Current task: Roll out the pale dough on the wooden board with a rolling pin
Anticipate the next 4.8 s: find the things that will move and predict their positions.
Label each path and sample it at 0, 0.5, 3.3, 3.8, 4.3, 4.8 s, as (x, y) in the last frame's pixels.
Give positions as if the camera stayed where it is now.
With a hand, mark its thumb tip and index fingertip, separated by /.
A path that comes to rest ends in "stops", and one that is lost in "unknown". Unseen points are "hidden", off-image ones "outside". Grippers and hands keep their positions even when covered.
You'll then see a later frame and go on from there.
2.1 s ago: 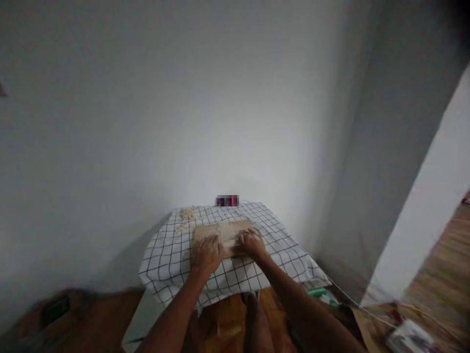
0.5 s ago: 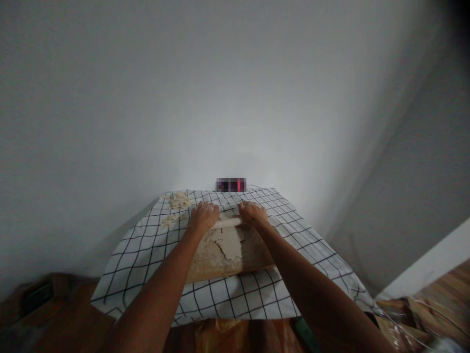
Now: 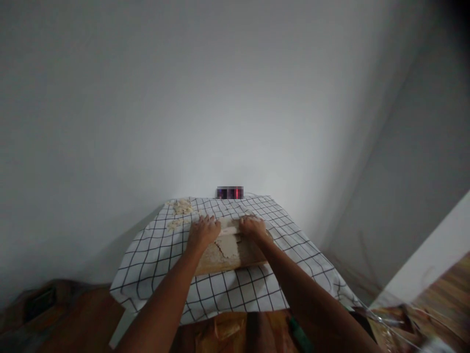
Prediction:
wooden rolling pin: (229, 230) (232, 240) (230, 231) (231, 242) (230, 249) (271, 215)
left hand: (216, 223)/(215, 222) (218, 236)/(219, 233) unknown
right hand: (242, 220)/(242, 223) (245, 236)/(243, 236) (244, 226)/(243, 228) (241, 241)/(243, 240) (243, 254)/(245, 250) (273, 233)/(273, 235)

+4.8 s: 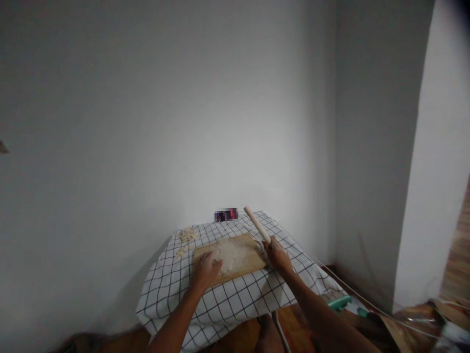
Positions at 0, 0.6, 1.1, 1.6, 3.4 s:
left hand: (219, 260)/(217, 251) (232, 264)/(233, 252) (233, 264)/(231, 252) (231, 260)/(223, 251) (215, 251)/(208, 247)

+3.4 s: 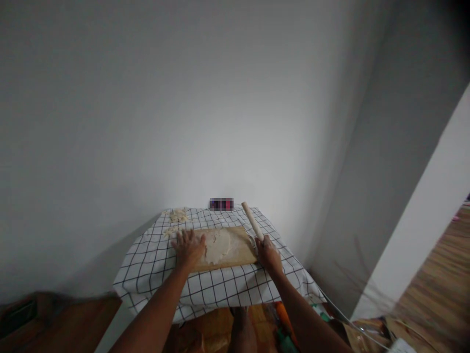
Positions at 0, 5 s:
wooden rolling pin: (254, 225) (227, 243)
left hand: (205, 237)/(198, 231) (215, 238)/(217, 235)
right hand: (257, 239)/(260, 241) (238, 242)/(236, 243)

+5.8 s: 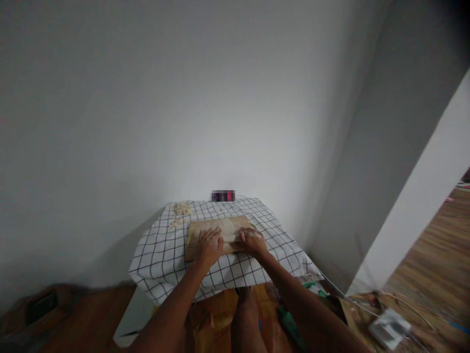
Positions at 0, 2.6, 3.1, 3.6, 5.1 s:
wooden rolling pin: (230, 238) (229, 248) (237, 246) (242, 240) (226, 246)
left hand: (220, 238)/(223, 231) (220, 232)/(224, 228) (231, 225)/(233, 222) (240, 216)/(240, 212) (214, 243)/(218, 238)
right hand: (242, 236)/(239, 235) (238, 256)/(239, 253) (245, 250)/(248, 256) (260, 239)/(257, 231) (241, 252)/(237, 248)

